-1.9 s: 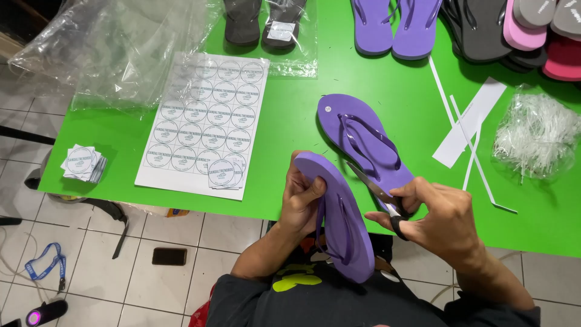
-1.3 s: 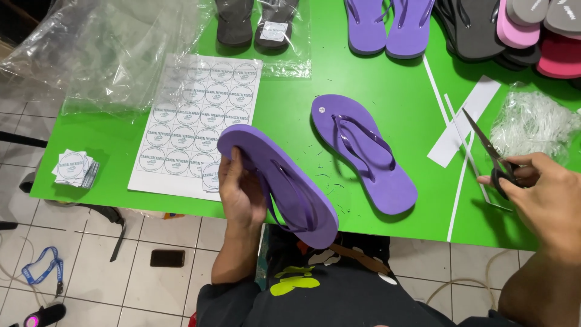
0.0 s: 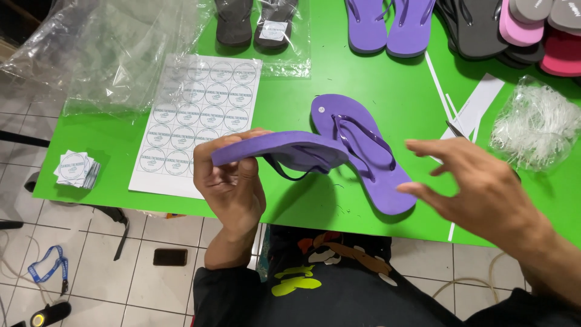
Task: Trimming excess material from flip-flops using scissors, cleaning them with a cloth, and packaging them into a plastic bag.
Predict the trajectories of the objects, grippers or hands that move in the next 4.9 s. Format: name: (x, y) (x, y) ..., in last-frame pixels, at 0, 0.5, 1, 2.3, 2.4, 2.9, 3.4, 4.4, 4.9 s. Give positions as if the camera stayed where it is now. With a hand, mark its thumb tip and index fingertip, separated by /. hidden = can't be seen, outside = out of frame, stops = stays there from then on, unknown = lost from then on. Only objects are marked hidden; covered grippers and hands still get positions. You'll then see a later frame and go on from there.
purple flip-flop without sticker: (281, 150) (287, 150) (304, 149) (304, 141) (309, 143) (322, 149) (322, 150) (328, 148) (328, 146)
purple flip-flop with size sticker: (364, 153) (364, 153) (364, 153) (387, 149) (387, 146) (383, 146) (384, 148) (379, 146) (378, 145)
left hand: (249, 157)/(236, 144) (241, 185)/(207, 130) (294, 203)/(293, 131) (301, 168)/(273, 122) (308, 170)/(280, 121) (312, 160)/(298, 110) (330, 115)/(328, 102) (337, 120)/(328, 90) (323, 164)/(315, 106)
right hand: (404, 196)/(409, 147) (372, 131)/(355, 108) (352, 117)/(353, 64) (396, 135)/(390, 126) (395, 137)/(395, 116) (394, 105)/(386, 96) (379, 105)/(382, 99) (407, 114)/(383, 100) (399, 130)/(391, 110)

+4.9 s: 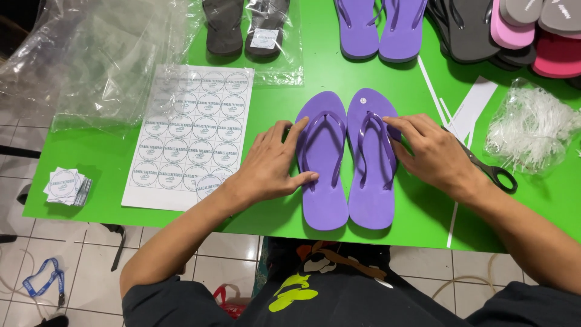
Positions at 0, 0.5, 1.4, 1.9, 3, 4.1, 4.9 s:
bag of white tag fasteners: (531, 126) (531, 126) (532, 131) (528, 161) (531, 135) (523, 123) (523, 123)
thin plastic loop fastener: hidden hidden hidden hidden (549, 185) (426, 170) (374, 137)
left hand: (318, 177)/(308, 119) (322, 173)/(308, 109) (323, 163)/(328, 129) (328, 161)/(339, 134) (500, 170)/(536, 151) (423, 137)/(436, 137) (380, 135)/(383, 133)
right hand: (394, 140)/(384, 120) (464, 105)/(465, 89) (528, 169)/(534, 165) (576, 169)/(575, 167) (572, 189)/(568, 194) (427, 196)/(436, 199) (501, 198)/(510, 186)

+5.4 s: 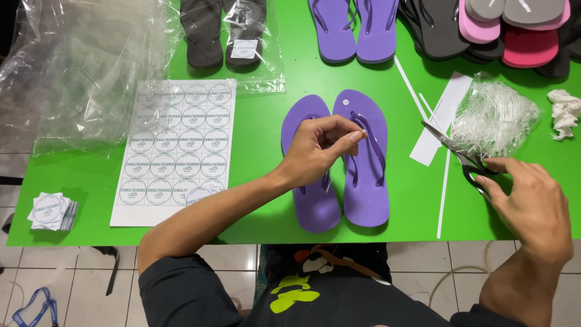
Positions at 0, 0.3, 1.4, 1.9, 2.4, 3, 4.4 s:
black-handled scissors: (462, 157) (457, 155) (423, 146) (395, 139) (394, 140) (397, 138) (396, 143)
thin plastic loop fastener: (357, 139) (353, 137) (353, 129) (348, 119) (351, 125) stops
left hand: (360, 137)/(364, 138) (357, 137)/(360, 134) (351, 131)/(356, 126) (344, 123)/(348, 119) (349, 128)/(354, 122) (350, 134)/(356, 129) (349, 133)/(356, 128)
right hand: (478, 182)/(490, 163) (476, 176)/(482, 159) (433, 167)/(437, 134) (404, 158)/(416, 129) (401, 155)/(416, 131) (411, 143)/(422, 129) (399, 155)/(418, 137)

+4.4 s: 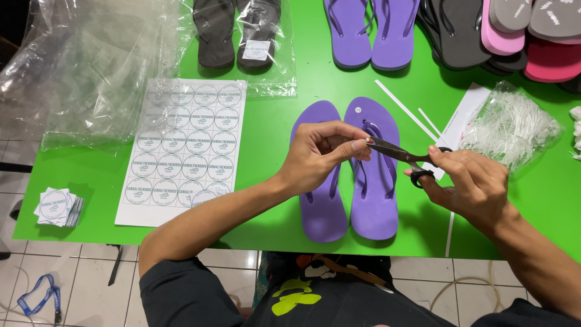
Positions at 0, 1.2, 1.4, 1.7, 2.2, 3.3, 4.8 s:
black-handled scissors: (410, 157) (419, 158) (417, 159) (424, 151) (413, 153) (412, 157) (410, 166)
thin plastic loop fastener: (368, 142) (369, 140) (367, 141) (367, 140) (360, 146) (367, 150) (384, 145)
left hand: (363, 146)/(369, 141) (364, 145)/(368, 139) (363, 143)/(369, 140) (363, 145)/(367, 140) (361, 144)/(366, 132) (361, 140)/(363, 144) (364, 153)/(364, 159)
right hand: (412, 169)/(433, 152) (419, 164)/(441, 149) (416, 167)/(438, 150) (430, 154)/(439, 141) (420, 161)/(431, 146) (412, 168)/(429, 149) (423, 171)/(430, 159)

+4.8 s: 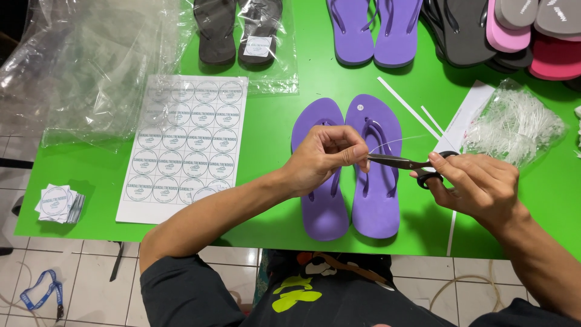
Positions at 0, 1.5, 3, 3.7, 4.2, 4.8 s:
black-handled scissors: (412, 164) (451, 132) (449, 142) stops
thin plastic loop fastener: (386, 144) (381, 136) (311, 148) (354, 141) (357, 139) (351, 140)
left hand: (365, 151)/(365, 157) (357, 130)/(360, 122) (307, 148)/(305, 146) (333, 144)/(335, 142) (350, 137)/(351, 134) (349, 138)/(348, 123)
right hand: (425, 170)/(432, 157) (452, 155)/(467, 133) (390, 163)/(390, 151) (375, 138)/(379, 138) (367, 138)/(369, 134) (360, 139)/(356, 139)

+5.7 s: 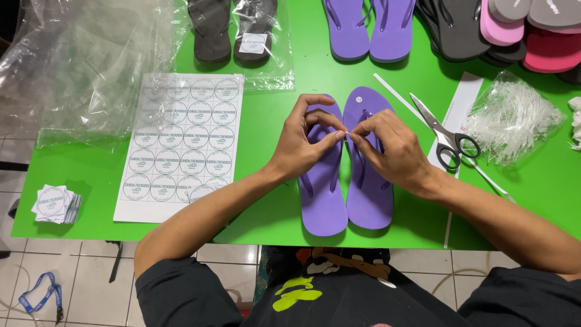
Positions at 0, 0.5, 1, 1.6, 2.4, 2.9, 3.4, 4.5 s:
clear plastic bag: (99, 72) (99, 72) (99, 72) (99, 72) (99, 72) (99, 72) (99, 72) (81, 54)
left hand: (345, 134)/(334, 102) (346, 139)/(336, 113) (349, 142)/(342, 125) (342, 138)/(345, 141) (309, 128)/(307, 117) (309, 131)/(304, 115) (168, 80)/(141, 64) outside
right hand: (353, 133)/(356, 132) (352, 138)/(353, 138) (350, 137)/(355, 140) (348, 139)/(350, 137) (396, 135)/(387, 123) (423, 151)/(372, 141) (423, 177)/(426, 171) (430, 158)/(429, 145)

